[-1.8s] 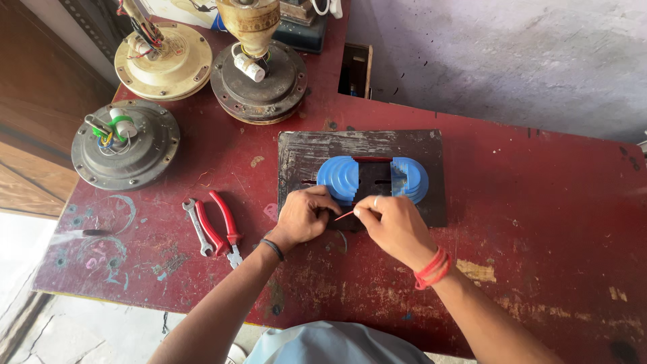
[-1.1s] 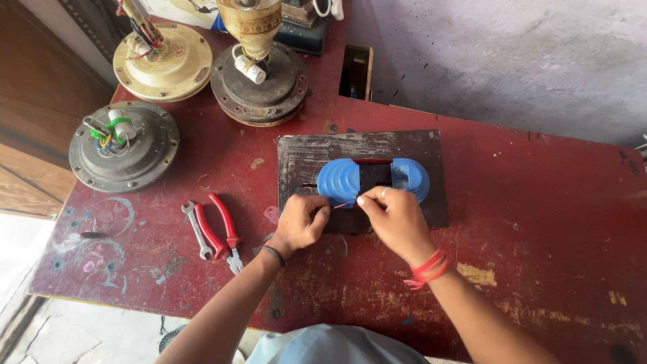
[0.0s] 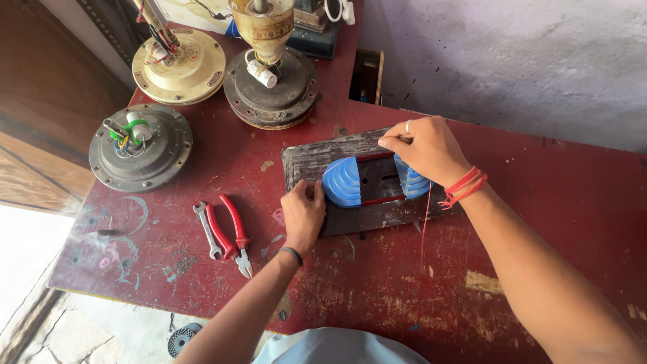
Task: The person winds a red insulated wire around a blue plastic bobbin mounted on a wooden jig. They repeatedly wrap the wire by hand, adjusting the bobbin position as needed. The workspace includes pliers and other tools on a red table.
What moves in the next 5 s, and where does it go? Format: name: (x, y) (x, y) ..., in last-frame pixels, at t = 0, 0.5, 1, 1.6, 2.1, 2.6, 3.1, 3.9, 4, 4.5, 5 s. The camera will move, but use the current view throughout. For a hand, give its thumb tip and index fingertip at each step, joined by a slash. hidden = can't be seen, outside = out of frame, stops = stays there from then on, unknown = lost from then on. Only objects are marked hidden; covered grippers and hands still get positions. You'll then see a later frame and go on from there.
wooden winding jig with blue bobbin: (370, 180) (372, 178) (372, 191) (377, 192) (377, 192) (377, 196) (376, 198) (377, 192) (376, 191) stops
red insulated wire: (382, 148) (382, 143) (395, 168) (386, 217) (381, 219) (375, 221) (375, 225) (344, 243) (348, 242) (369, 182) (367, 164)
left hand: (320, 181)/(318, 193) (320, 181)/(321, 177) (327, 178)/(319, 184) (364, 219)/(340, 166) (371, 231)/(340, 166) (355, 232)/(343, 165) (354, 227)/(342, 170) (327, 210)/(344, 174) (321, 207)/(339, 179) (320, 212)/(332, 215) (330, 192)/(327, 198)
right hand: (384, 141)/(386, 137) (382, 136)/(389, 135) (406, 163)/(413, 164) (446, 193)/(446, 189) (367, 241)/(384, 224) (317, 273)/(332, 264) (338, 273)/(348, 236) (346, 268)/(346, 252) (356, 265)/(352, 257) (401, 174)/(392, 179) (409, 140)/(406, 143)

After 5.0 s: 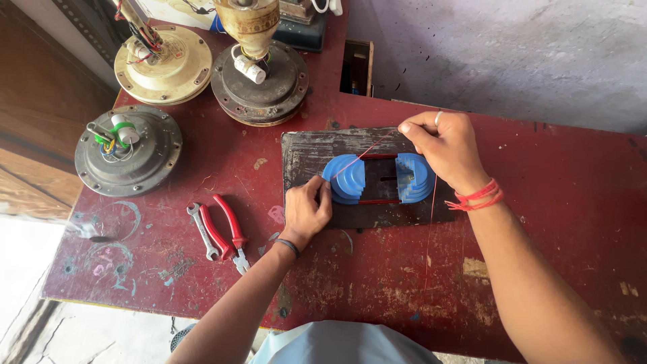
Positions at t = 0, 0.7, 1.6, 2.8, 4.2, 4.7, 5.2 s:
red insulated wire: (364, 154) (381, 153) (384, 159) (389, 158) (379, 204) stops
left hand: (328, 184)/(325, 190) (316, 173)/(313, 176) (366, 214)/(341, 154) (375, 163)/(376, 153) (367, 203)/(357, 152) stops
right hand: (404, 127)/(401, 130) (391, 133)/(396, 130) (437, 164)/(436, 161) (442, 186)/(439, 177) (441, 188)/(438, 181) (436, 197)/(436, 185) (394, 224)/(401, 212)

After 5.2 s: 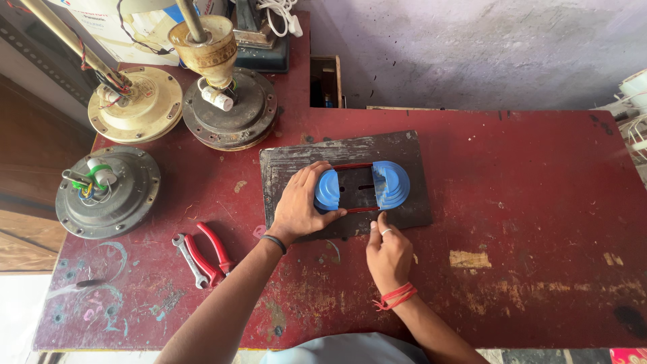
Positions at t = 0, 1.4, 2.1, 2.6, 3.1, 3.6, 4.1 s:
red insulated wire: (361, 210) (317, 237) (331, 172) (322, 207) (329, 171) (330, 166) (327, 159)
left hand: (345, 213)/(327, 165) (306, 218)/(324, 166) (312, 215)/(313, 189) (311, 230)/(314, 232) (298, 199)/(304, 210) (297, 199)/(298, 213) (295, 186)/(283, 188)
right hand: (375, 226)/(381, 213) (321, 256)/(323, 242) (340, 145)/(343, 142) (342, 146)/(345, 143) (345, 143)/(348, 140) (344, 147)/(349, 147) (342, 150)/(345, 150)

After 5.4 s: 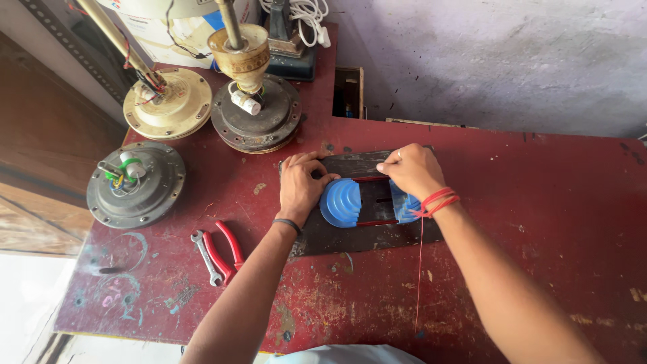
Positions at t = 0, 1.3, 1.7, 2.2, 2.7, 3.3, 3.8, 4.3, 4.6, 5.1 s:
wooden winding jig with blue bobbin: (365, 201) (364, 204) (364, 204) (364, 202) (361, 200) (360, 201) (357, 200) (355, 191) stops
red insulated wire: (372, 178) (378, 183) (375, 182) (377, 223) (372, 222) (349, 252) (347, 198) (343, 197) (339, 194) (336, 170)
left hand: (338, 179)/(323, 175) (349, 238)/(338, 183) (351, 236)/(337, 182) (353, 235)/(336, 180) (357, 244)/(327, 175) (334, 235)/(336, 183) (332, 233)/(332, 181) (337, 244)/(348, 243) (331, 233)/(337, 238) (308, 187)/(307, 186)
right hand: (382, 168)/(388, 168) (418, 178)/(419, 182) (427, 187)/(427, 185) (391, 238)/(397, 226) (302, 284)/(312, 261) (354, 258)/(356, 263) (357, 192)/(359, 193) (349, 163)/(351, 159) (352, 160)/(355, 155) (357, 157)/(361, 153)

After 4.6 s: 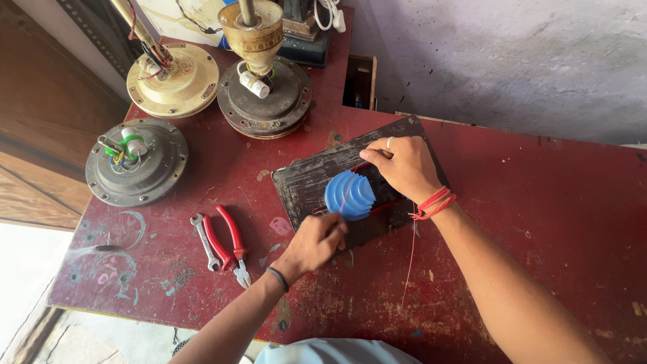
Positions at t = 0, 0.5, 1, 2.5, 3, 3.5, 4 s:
wooden winding jig with blue bobbin: (366, 186) (363, 185) (365, 182) (384, 202) stops
red insulated wire: (349, 187) (347, 162) (356, 154) (397, 181) (393, 181) (393, 224) (389, 225)
left hand: (338, 226)/(343, 232) (317, 178)/(315, 176) (322, 169)/(342, 139) (347, 179)/(352, 157) (372, 234)/(366, 175) (371, 233)/(362, 176) (372, 232)/(360, 173)
right hand: (365, 153)/(369, 147) (370, 150)/(374, 147) (374, 149)/(377, 149) (439, 179)/(439, 184) (447, 187)/(449, 194) (414, 239)/(422, 228) (316, 268)/(329, 246)

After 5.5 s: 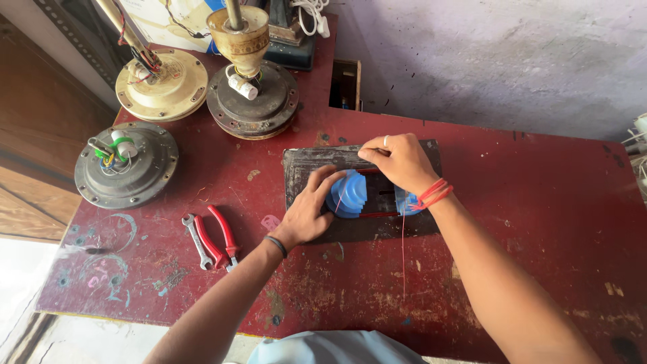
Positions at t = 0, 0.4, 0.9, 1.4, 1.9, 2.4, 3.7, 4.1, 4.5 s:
red insulated wire: (347, 184) (353, 177) (363, 167) (361, 163) (355, 154) (376, 167) (375, 164) (375, 165) (398, 195)
left hand: (327, 216)/(343, 173) (324, 215)/(333, 216) (324, 202)/(325, 214) (321, 180)/(319, 184) (331, 171)/(323, 139) (327, 164)/(334, 147) (319, 191)/(312, 156) (315, 190)/(326, 133) (319, 191)/(326, 143)
right hand: (362, 153)/(363, 149) (362, 155)/(366, 151) (367, 151)/(373, 146) (366, 147)/(372, 146) (373, 142)/(378, 141) (385, 136)/(391, 139) (376, 144)/(382, 145) (378, 143)/(382, 148) (393, 149)/(395, 158)

